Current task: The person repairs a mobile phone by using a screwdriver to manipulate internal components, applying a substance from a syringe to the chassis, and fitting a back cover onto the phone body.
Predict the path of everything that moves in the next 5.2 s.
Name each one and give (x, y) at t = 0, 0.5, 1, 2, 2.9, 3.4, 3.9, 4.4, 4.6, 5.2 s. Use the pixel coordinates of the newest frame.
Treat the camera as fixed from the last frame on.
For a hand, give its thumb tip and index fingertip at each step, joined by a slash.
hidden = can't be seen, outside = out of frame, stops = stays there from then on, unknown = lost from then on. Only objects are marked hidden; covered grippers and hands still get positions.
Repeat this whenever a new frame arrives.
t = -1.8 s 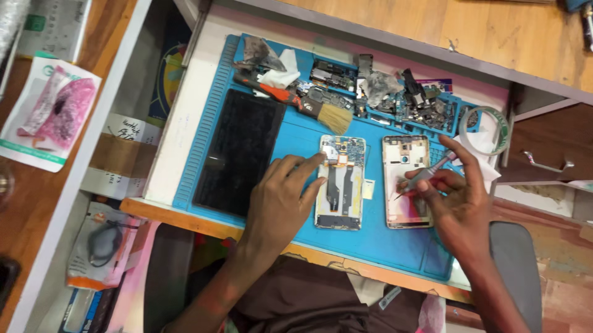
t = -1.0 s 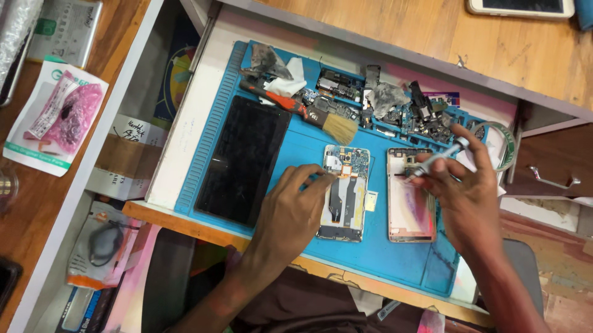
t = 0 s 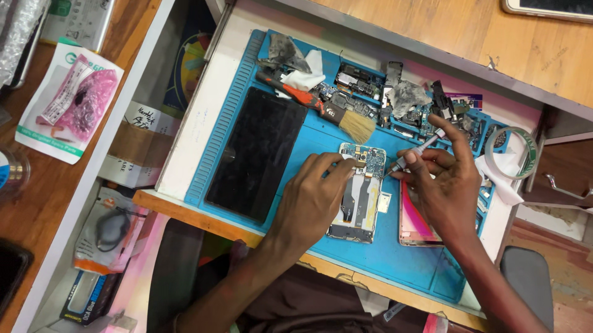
grey precision screwdriver: (414, 153) (413, 153) (416, 154) (413, 159) (399, 180) (397, 177) (400, 176) (396, 181) (400, 177) (405, 176)
left hand: (350, 177)/(352, 161) (347, 177)/(350, 158) (347, 177)/(350, 159) (348, 180)/(351, 162) (348, 183)/(351, 165) (350, 186)/(353, 168) (350, 186)/(353, 168) (351, 189)/(354, 171) (352, 190)/(353, 170) (347, 185)/(351, 167)
right hand: (408, 157)/(430, 120) (406, 157)/(429, 118) (409, 156)/(433, 118) (404, 164)/(430, 126) (398, 184)/(406, 168) (401, 192)/(409, 181) (410, 174)/(413, 162) (394, 183)/(400, 169) (395, 182)/(411, 164) (405, 184)/(416, 169)

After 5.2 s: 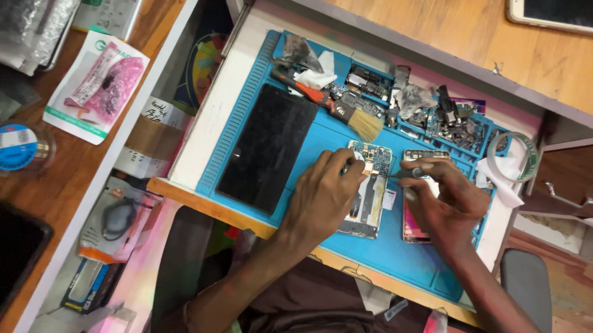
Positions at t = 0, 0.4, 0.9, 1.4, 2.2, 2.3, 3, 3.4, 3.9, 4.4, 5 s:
grey precision screwdriver: (410, 173) (410, 177) (414, 172) (410, 159) (385, 169) (385, 168) (389, 167) (387, 168) (388, 169) (389, 163) (445, 156)
left hand: (355, 180)/(359, 163) (357, 179)/(358, 167) (348, 182)/(357, 162) (355, 175)/(355, 162) (353, 174)/(355, 163) (353, 175)/(355, 164) (355, 174)/(356, 163) (353, 179)/(356, 165) (352, 179)/(354, 172) (356, 177)/(353, 173) (355, 186)/(370, 166)
right hand: (410, 181)/(421, 166) (409, 183)/(425, 161) (439, 166)/(434, 150) (412, 162)/(443, 126) (406, 175)/(394, 158) (406, 173)/(394, 158) (406, 173)/(394, 151) (407, 170)/(391, 156) (392, 170)/(397, 155) (397, 166)/(406, 143) (436, 164)/(477, 118)

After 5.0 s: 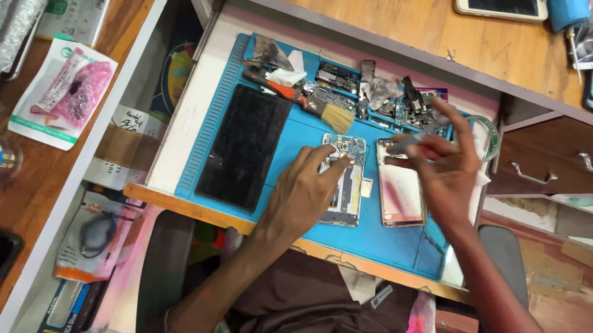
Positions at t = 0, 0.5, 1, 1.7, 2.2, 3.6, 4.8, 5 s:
grey precision screwdriver: (413, 140) (419, 190) (425, 154) (382, 117) stops
left hand: (334, 176)/(346, 156) (340, 177)/(350, 159) (342, 177)/(350, 159) (339, 177)/(347, 157) (339, 176)/(346, 158) (348, 175)/(341, 141) (355, 171)/(345, 141) (355, 172)/(345, 141)
right hand: (407, 149)/(439, 101) (414, 199)/(438, 156) (423, 155)/(442, 121) (374, 119)/(391, 86) (377, 120)/(393, 86) (378, 121)/(398, 85) stops

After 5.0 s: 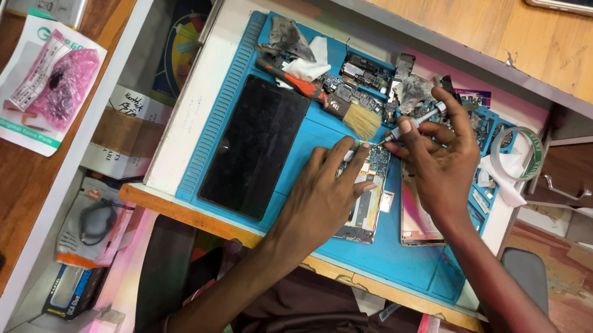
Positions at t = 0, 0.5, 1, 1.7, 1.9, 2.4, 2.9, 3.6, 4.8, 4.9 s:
grey precision screwdriver: (411, 124) (414, 126) (390, 145) (397, 136) (391, 144) (457, 120) (460, 182) stops
opened phone body with exposed circuit board: (361, 192) (360, 192) (361, 193) (357, 195) (359, 196) (357, 191) (362, 212) (343, 184) (334, 209) (335, 209)
rose-gold phone back cover: (419, 202) (419, 202) (419, 202) (419, 202) (419, 202) (419, 202) (419, 202) (434, 199) (351, 209) (352, 210)
left hand: (371, 187)/(363, 149) (363, 185)/(358, 146) (362, 186)/(358, 146) (359, 193)/(347, 135) (364, 205)/(348, 137) (360, 196)/(346, 137) (367, 202)/(351, 155) (329, 146)/(336, 138) (301, 158)/(345, 127) (305, 161)/(349, 128)
right hand: (405, 127)/(433, 89) (400, 135)/(437, 93) (393, 150)/(394, 130) (396, 146)/(403, 115) (408, 151)/(390, 121) (432, 138)/(476, 72) (464, 181)/(489, 162) (445, 224)/(467, 216) (321, 263)/(361, 220) (318, 266)/(363, 219)

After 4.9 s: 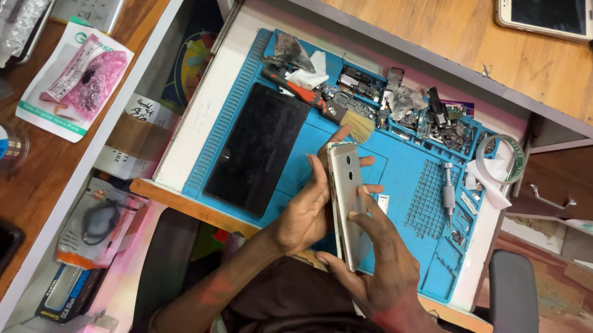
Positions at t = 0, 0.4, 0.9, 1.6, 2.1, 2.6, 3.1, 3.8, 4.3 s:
opened phone body with exposed circuit board: (334, 203) (343, 203) (336, 195) (335, 202) (341, 218) (342, 222) stops
rose-gold phone back cover: (349, 204) (367, 207) (383, 195) (426, 194) (417, 177) stops
small black plastic strip: hidden hidden (345, 153) (354, 160) (369, 186) (370, 182) (368, 183) (370, 184) hidden
left hand: (307, 158)/(346, 131) (328, 171)/(341, 130) (310, 150)/(348, 129) (320, 150)/(357, 145) (343, 167)/(378, 172) (345, 168)/(383, 185) (331, 162)/(381, 186) (347, 171)/(367, 196) (358, 176)/(366, 199)
right hand: (318, 257)/(359, 212) (369, 239)/(377, 194) (408, 227)/(401, 185) (466, 189)/(456, 167) (392, 202)/(397, 183) (395, 200)/(396, 184) (394, 202)/(396, 187) (390, 202)/(383, 193) (392, 205)/(386, 191)

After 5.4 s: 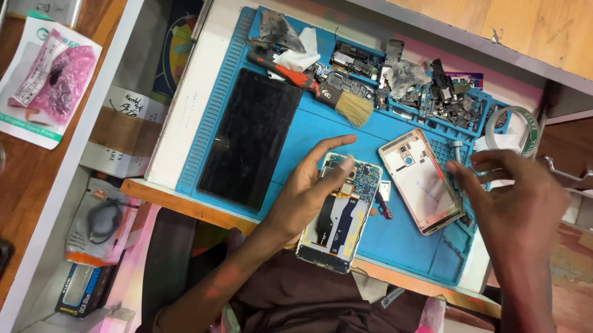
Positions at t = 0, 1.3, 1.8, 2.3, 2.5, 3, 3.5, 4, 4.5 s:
grey precision screwdriver: (458, 157) (415, 162) (399, 183) (397, 171) (392, 172) (401, 164) (431, 151) (431, 158) (412, 165)
opened phone body with exposed circuit board: (339, 213) (339, 223) (335, 226) (331, 223) (328, 222) (331, 223) (331, 220) (331, 213) (335, 221)
left hand: (345, 166)/(354, 146) (368, 211)/(371, 181) (372, 216)/(368, 184) (362, 207)/(360, 180) (361, 206)/(358, 177) (363, 207)/(361, 176) (356, 181)/(362, 170) (324, 146)/(359, 158) (333, 153)/(375, 171)
right hand: (447, 178)/(467, 171) (401, 171)/(464, 139) (389, 184)/(439, 168) (406, 172)/(434, 160) (411, 165)/(427, 156) (396, 174)/(437, 137) (437, 153)/(431, 139) (433, 158)/(424, 149) (402, 167)/(460, 129)

